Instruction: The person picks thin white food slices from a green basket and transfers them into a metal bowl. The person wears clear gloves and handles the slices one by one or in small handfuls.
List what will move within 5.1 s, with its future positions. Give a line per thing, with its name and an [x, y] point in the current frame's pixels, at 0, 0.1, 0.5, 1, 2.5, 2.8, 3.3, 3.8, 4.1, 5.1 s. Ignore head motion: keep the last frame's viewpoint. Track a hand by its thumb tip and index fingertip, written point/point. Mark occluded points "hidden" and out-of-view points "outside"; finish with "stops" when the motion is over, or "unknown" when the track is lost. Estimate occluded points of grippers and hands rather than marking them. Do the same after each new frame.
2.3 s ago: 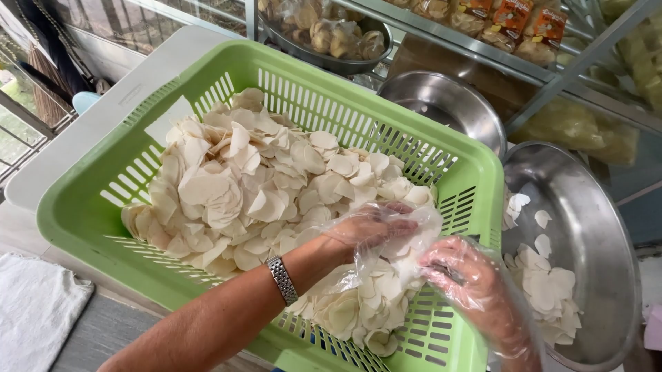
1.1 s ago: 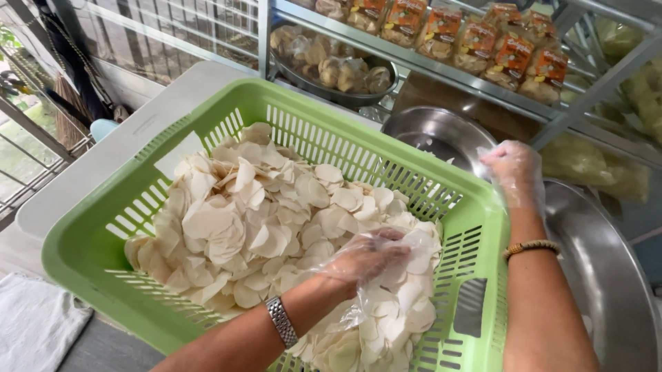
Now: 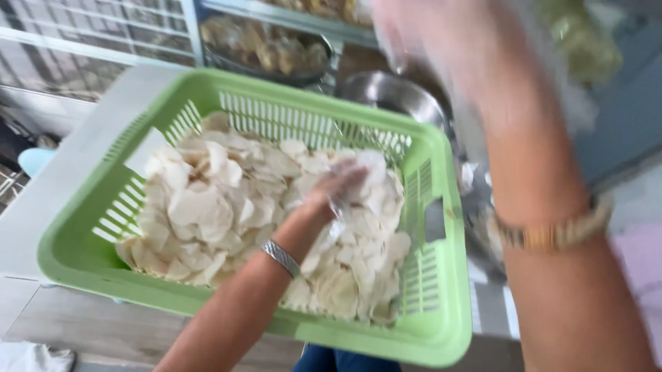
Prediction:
handful of thin white slices: [370, 181] [382, 214] [424, 240] [429, 252] [425, 269] [421, 268] [424, 259] [424, 268] [420, 272] [419, 262]
thin white slice: hidden hidden hidden hidden [439, 260] [431, 264] [545, 273] hidden hidden hidden
left hand: [368, 167]/[355, 161] [380, 202]/[371, 194] [425, 230]/[416, 220] [434, 228]/[420, 249] [433, 246]/[426, 248] [433, 252]/[426, 250] [432, 251]/[426, 241] [428, 242]/[428, 254] [420, 238]/[431, 262] [406, 245]/[405, 235]
right hand: [407, 130]/[406, 122] [407, 166]/[404, 156] [456, 260]/[461, 242] [435, 274]/[448, 248] [446, 269]/[440, 261] [434, 274]/[436, 257] [551, 299]/[551, 282] [610, 329]/[613, 323] [456, 302]/[455, 276] [513, 295]/[521, 281]

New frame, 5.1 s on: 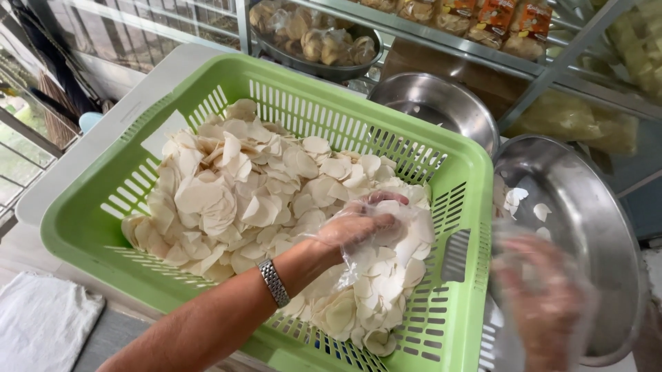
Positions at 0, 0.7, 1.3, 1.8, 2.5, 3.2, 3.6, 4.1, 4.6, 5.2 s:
handful of thin white slices: [399, 225] [395, 227] [395, 228] [392, 229] [415, 242] [410, 236] [402, 235] [412, 242] [412, 241] [410, 248]
thin white slice: hidden hidden hidden hidden hidden [468, 222] [562, 194] hidden hidden hidden
left hand: [384, 208]/[382, 198] [389, 222]/[400, 204] [386, 227]/[396, 208] [387, 229]/[397, 208] [399, 238]/[416, 219] [388, 236]/[402, 225] [386, 232]/[403, 215] [411, 224]/[411, 217] [414, 239]/[414, 219] [414, 244]/[417, 226]
right hand: [499, 254]/[507, 238] [538, 247]/[544, 231] [527, 233]/[535, 226] [518, 240]/[523, 236] [507, 242]/[474, 218] [492, 231]/[495, 218] [573, 204]/[573, 202] [441, 248]/[450, 231] [449, 260]/[457, 222] [449, 253]/[446, 239]

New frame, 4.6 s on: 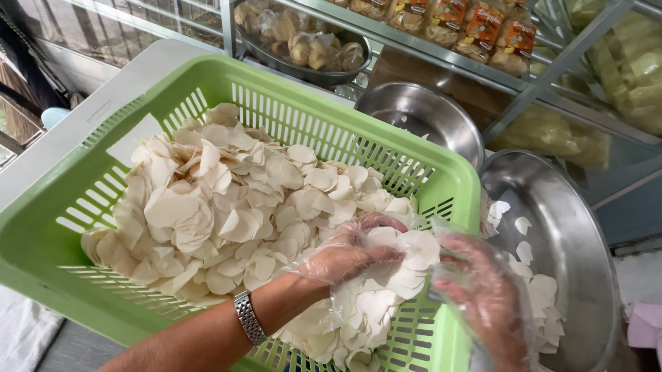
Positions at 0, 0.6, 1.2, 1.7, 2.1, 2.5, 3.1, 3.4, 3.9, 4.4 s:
thin white slice: [420, 246] [416, 252] [514, 223] hidden hidden hidden hidden hidden hidden hidden
thin white slice: hidden hidden hidden [416, 246] [425, 238] [535, 260] hidden hidden hidden hidden
thin white slice: hidden hidden hidden hidden hidden hidden [419, 264] [432, 263] [541, 281] hidden
left hand: [405, 257]/[405, 235] [405, 263]/[409, 244] [396, 262]/[400, 244] [403, 254]/[407, 234] [403, 261]/[412, 232] [403, 264]/[409, 238] [402, 267]/[411, 240] [401, 273]/[415, 237] [398, 255]/[406, 236] [384, 264]/[405, 239]
right hand: [440, 279]/[449, 240] [439, 270]/[436, 256] [525, 208]/[521, 210] [432, 263]/[430, 230] [442, 249]/[448, 244] [553, 266]/[567, 255] [435, 277]/[444, 261] [454, 274]/[456, 261] [541, 295]/[549, 294] [407, 291]/[412, 262]

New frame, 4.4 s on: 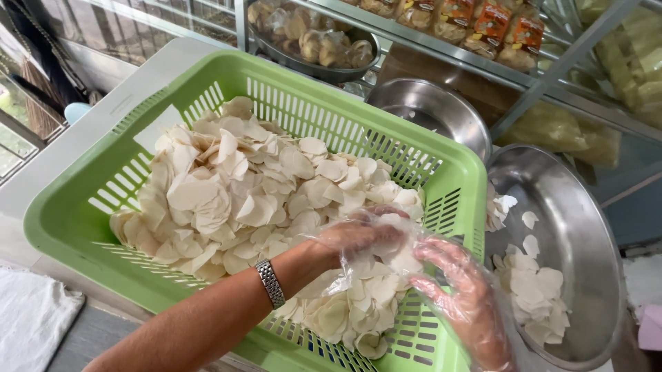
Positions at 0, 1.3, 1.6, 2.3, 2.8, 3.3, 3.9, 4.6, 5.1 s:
handful of thin white slices: [399, 240] [407, 254] [404, 259] [404, 256] [392, 246] [404, 257] [402, 244] [406, 247] [407, 252]
thin white slice: hidden [426, 246] [460, 245] [565, 280] hidden hidden hidden hidden hidden
thin white slice: hidden hidden hidden hidden [398, 246] [463, 233] hidden hidden hidden
thin white slice: hidden hidden hidden hidden hidden hidden [394, 235] [426, 244] [541, 280]
left hand: [390, 252]/[411, 229] [410, 244]/[407, 245] [405, 249]/[410, 237] [403, 241]/[402, 226] [382, 192]/[397, 223] [390, 197]/[425, 244] [385, 201]/[415, 219] [399, 217]/[421, 219] [396, 211]/[423, 228]
right hand: [412, 279]/[418, 250] [451, 260]/[451, 245] [478, 246]/[478, 231] [576, 277]/[577, 270] [408, 271]/[408, 242] [482, 244]/[486, 234] [506, 268]/[516, 254] [445, 248]/[439, 246] [561, 281]/[564, 288]

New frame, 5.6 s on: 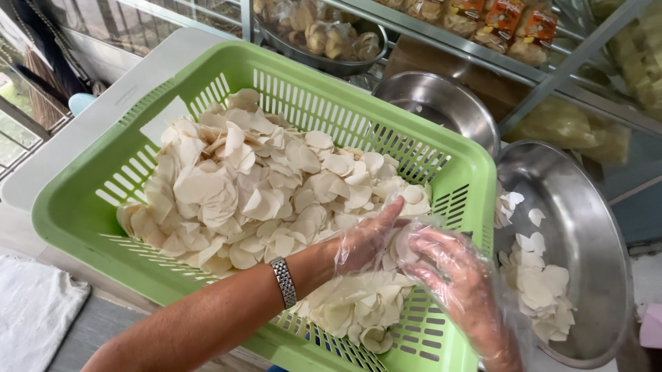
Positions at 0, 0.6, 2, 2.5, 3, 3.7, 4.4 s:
handful of thin white slices: [408, 246] [416, 259] [415, 259] [423, 255] [415, 248] [408, 244] [401, 237]
thin white slice: [410, 244] [523, 252] hidden hidden hidden hidden hidden
thin white slice: hidden hidden [424, 269] [502, 252] hidden hidden hidden
thin white slice: hidden hidden hidden hidden [425, 267] [490, 255] hidden
left hand: [400, 198]/[438, 234] [412, 216]/[431, 235] [413, 240]/[432, 226] [419, 244]/[430, 224] [414, 248]/[422, 220] [413, 249]/[421, 223] [388, 185]/[421, 216]
right hand: [410, 266]/[416, 242] [544, 262]/[542, 244] [434, 260]/[435, 242] [517, 250]/[511, 239] [542, 281]/[556, 265] [512, 266]/[515, 259] [531, 264]/[532, 255]

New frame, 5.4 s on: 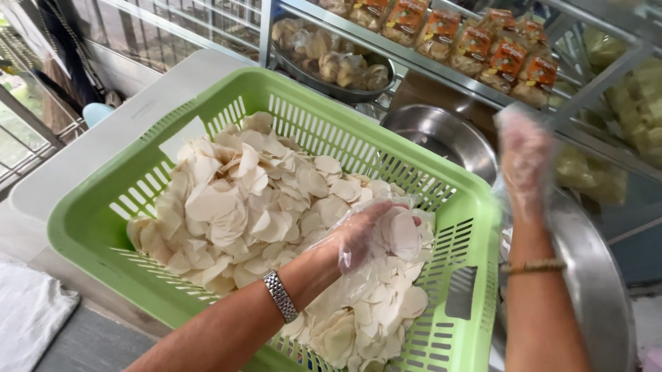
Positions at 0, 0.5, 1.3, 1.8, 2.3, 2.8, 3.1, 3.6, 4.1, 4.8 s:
handful of thin white slices: [399, 231] [414, 230] [410, 236] [424, 235] [420, 229] [418, 229] [422, 226] [436, 236] [431, 241] [424, 236]
thin white slice: hidden hidden hidden hidden [439, 228] [440, 231] [462, 228] hidden hidden hidden
thin white slice: hidden hidden hidden hidden hidden hidden hidden [448, 240] [452, 256] hidden
left hand: [391, 199]/[406, 207] [407, 203]/[419, 211] [424, 206]/[414, 217] [424, 204]/[427, 211] [424, 226]/[421, 215] [429, 226]/[423, 215] [425, 225]/[419, 213] [434, 231]/[422, 213] [441, 250]/[437, 231] [421, 227]/[443, 229]
right hand: [505, 129]/[512, 132] [433, 241]/[435, 213] [417, 250]/[424, 222] [445, 237]/[455, 224] [446, 231]/[454, 222] [445, 231]/[443, 227] [477, 227]/[475, 228] [610, 321]/[604, 326] [484, 265]/[479, 244] [587, 312]/[597, 314]

